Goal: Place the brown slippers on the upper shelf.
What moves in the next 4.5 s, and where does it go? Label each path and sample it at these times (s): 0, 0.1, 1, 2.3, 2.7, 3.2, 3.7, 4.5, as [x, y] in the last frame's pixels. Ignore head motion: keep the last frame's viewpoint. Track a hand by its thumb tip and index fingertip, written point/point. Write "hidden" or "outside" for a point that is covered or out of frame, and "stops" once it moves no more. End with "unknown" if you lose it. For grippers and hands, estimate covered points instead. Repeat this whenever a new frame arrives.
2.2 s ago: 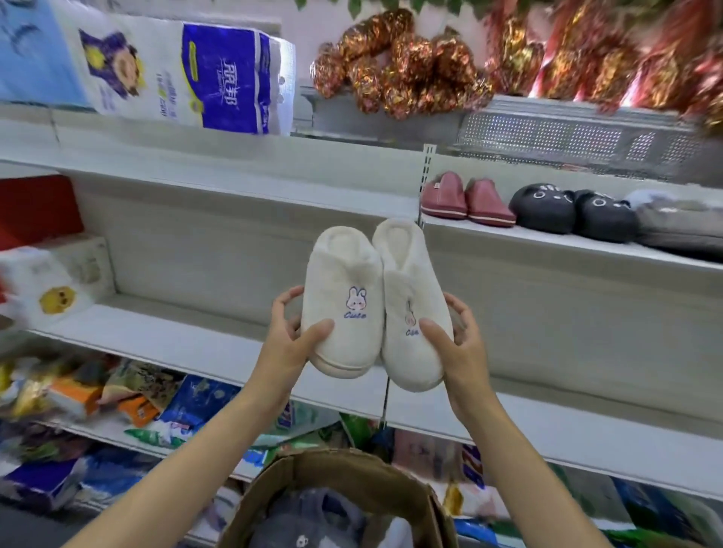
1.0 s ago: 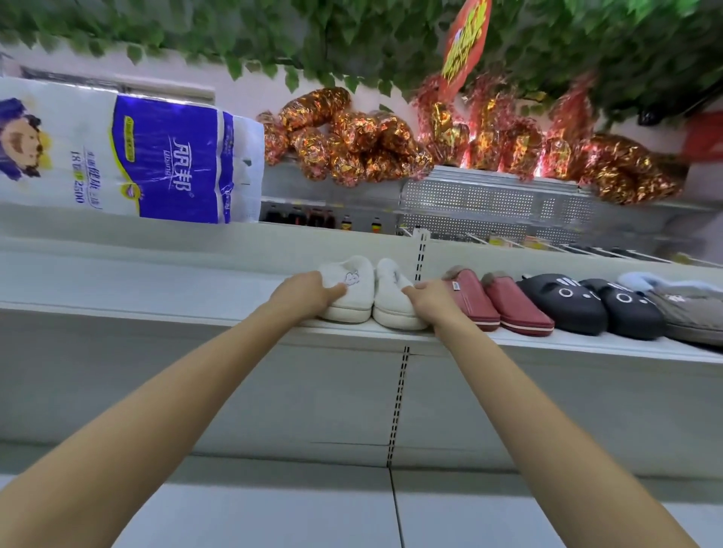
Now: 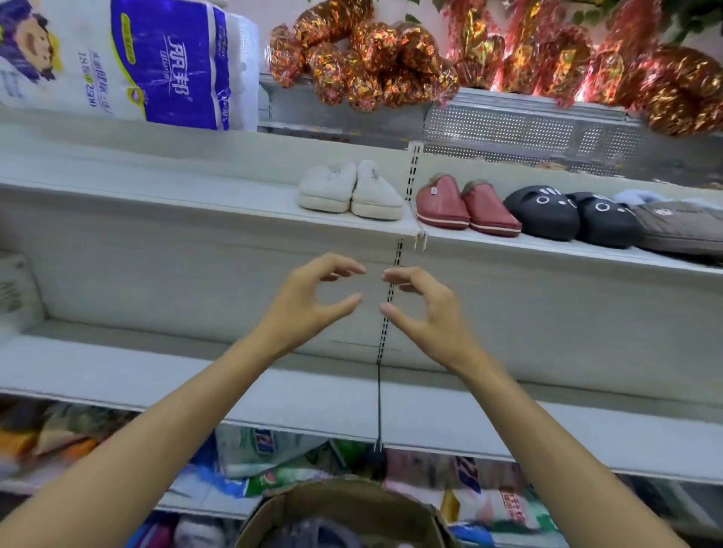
brown ribbed slipper: hidden hidden outside outside outside outside outside [314, 502]
brown ribbed slipper: hidden hidden outside outside outside outside outside [379, 504]
left hand: [360, 298]/[364, 274] [366, 339]/[368, 315] outside outside outside outside outside [299, 509]/[283, 493]
right hand: [383, 306]/[385, 278] [390, 343]/[391, 315] outside outside outside outside outside [393, 502]/[399, 479]

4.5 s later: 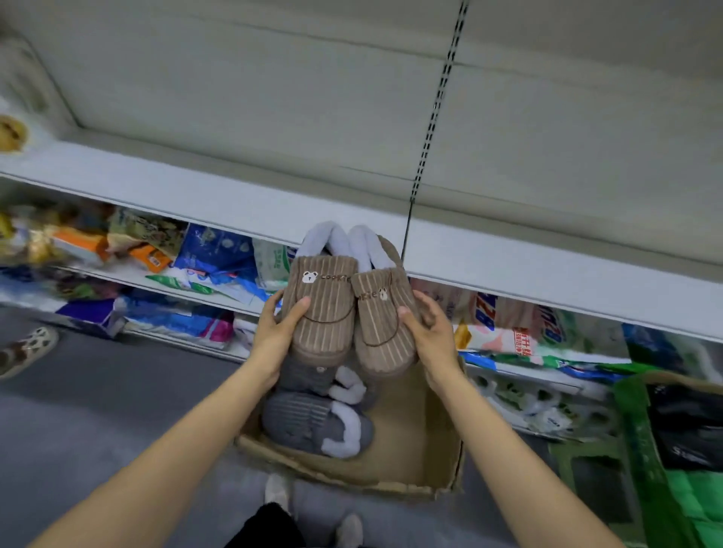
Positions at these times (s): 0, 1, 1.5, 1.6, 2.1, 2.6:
brown ribbed slipper: [321, 296] outside outside outside outside outside
brown ribbed slipper: [382, 303] outside outside outside outside outside
left hand: [307, 301]/[295, 290] outside outside outside outside outside
right hand: [399, 309]/[409, 292] outside outside outside outside outside

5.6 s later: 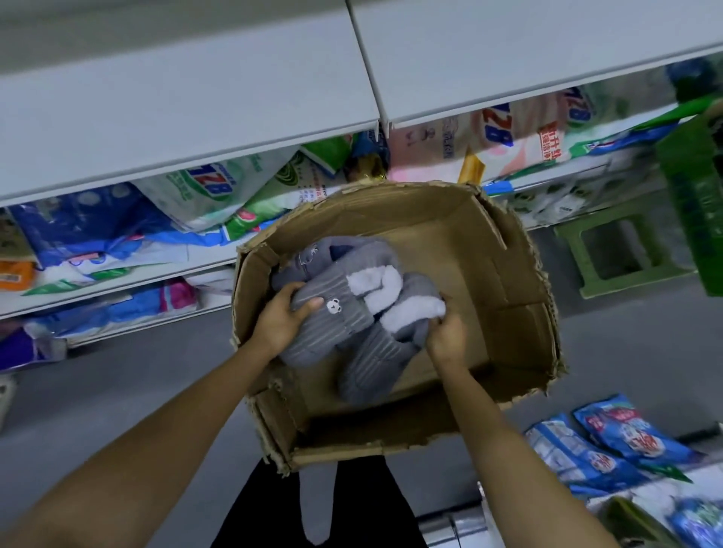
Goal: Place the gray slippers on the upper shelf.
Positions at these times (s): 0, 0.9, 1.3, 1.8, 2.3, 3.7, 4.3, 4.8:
gray ribbed slipper: [337, 307] [339, 296] [326, 290] outside hidden hidden hidden hidden
gray ribbed slipper: [390, 341] [396, 314] [402, 311] [184, 347] hidden hidden hidden hidden
left hand: [327, 296]/[314, 293] [330, 295]/[308, 285] [310, 287]/[289, 272] outside unknown
right hand: [430, 317]/[431, 308] [403, 316]/[419, 306] [421, 317]/[443, 301] [192, 412]/[293, 319] unknown

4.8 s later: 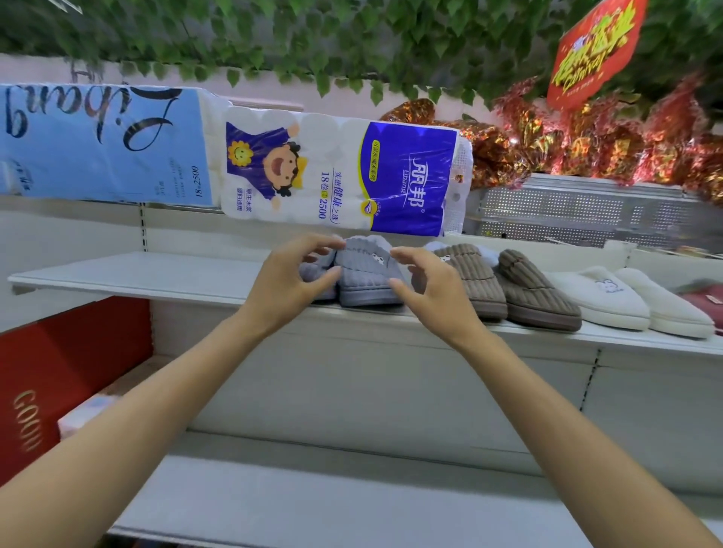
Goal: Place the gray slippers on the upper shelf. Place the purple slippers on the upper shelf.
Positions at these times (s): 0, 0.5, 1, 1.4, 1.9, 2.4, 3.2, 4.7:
purple plush slipper: outside outside outside outside outside outside outside [382, 545]
purple plush slipper: outside outside outside outside outside outside outside [480, 532]
left hand: [336, 271]/[343, 248] [481, 415]/[476, 377] outside outside outside outside outside outside/[347, 505]
right hand: [392, 280]/[392, 253] [513, 425]/[511, 382] outside outside outside outside outside [502, 545]/[510, 498]

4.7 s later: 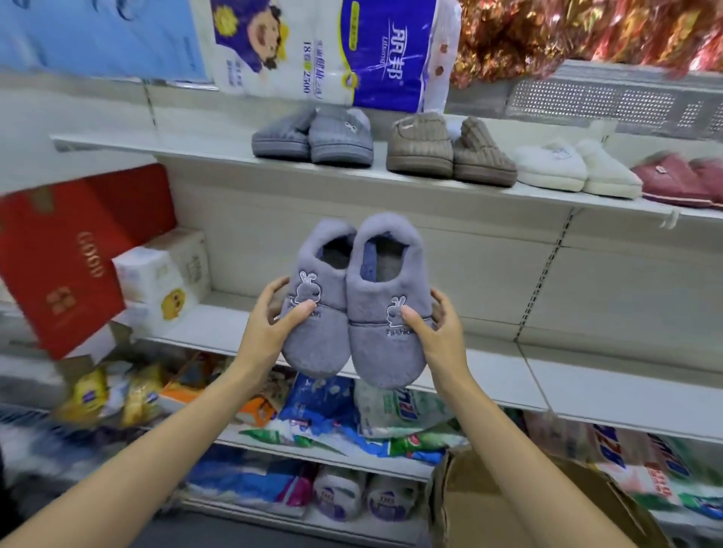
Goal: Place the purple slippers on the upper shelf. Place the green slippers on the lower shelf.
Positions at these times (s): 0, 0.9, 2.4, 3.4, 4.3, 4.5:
purple plush slipper: [319, 299] [108, 126] [145, 118] [109, 106] hidden hidden
purple plush slipper: [387, 301] [184, 133] [188, 123] [161, 111] hidden hidden
left hand: [315, 307]/[300, 281] [96, 128]/[108, 118] [160, 115]/[157, 118] [220, 170]/[222, 150] [625, 475]/[640, 444] [721, 517]/outside
right hand: [400, 308]/[418, 290] [203, 139]/[222, 128] [205, 116]/[213, 130] [249, 181]/[259, 156] [678, 520]/[699, 477] outside

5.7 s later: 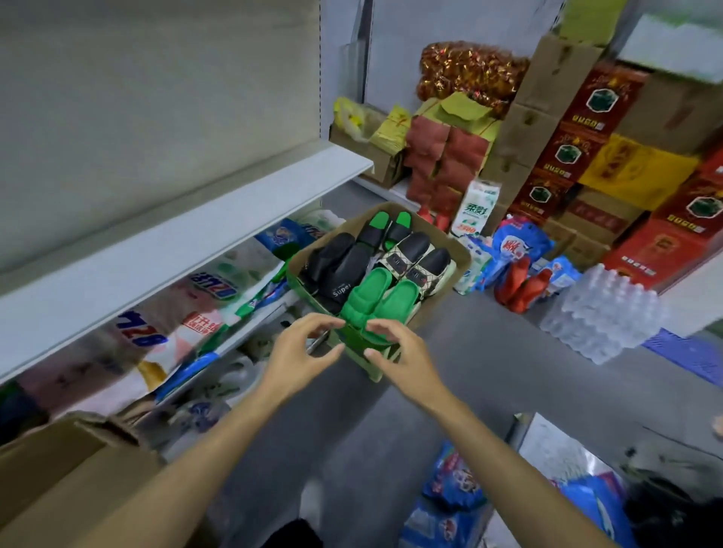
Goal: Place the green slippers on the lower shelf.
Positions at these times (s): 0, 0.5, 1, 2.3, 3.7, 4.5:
green slide slipper: [366, 297] [366, 297] [369, 291] [361, 276] [326, 167] [323, 158]
green slide slipper: [392, 311] [392, 311] [391, 303] [396, 267] [349, 155] [339, 148]
left hand: [341, 347]/[345, 328] [371, 289]/[373, 277] [368, 293]/[350, 301] [365, 269]/[352, 279] [332, 162]/[309, 165] [326, 165]/[318, 158]
right hand: [367, 351]/[367, 328] [389, 280]/[391, 274] [399, 299]/[408, 301] [399, 259]/[396, 262] [355, 157]/[355, 152] [349, 155]/[345, 151]

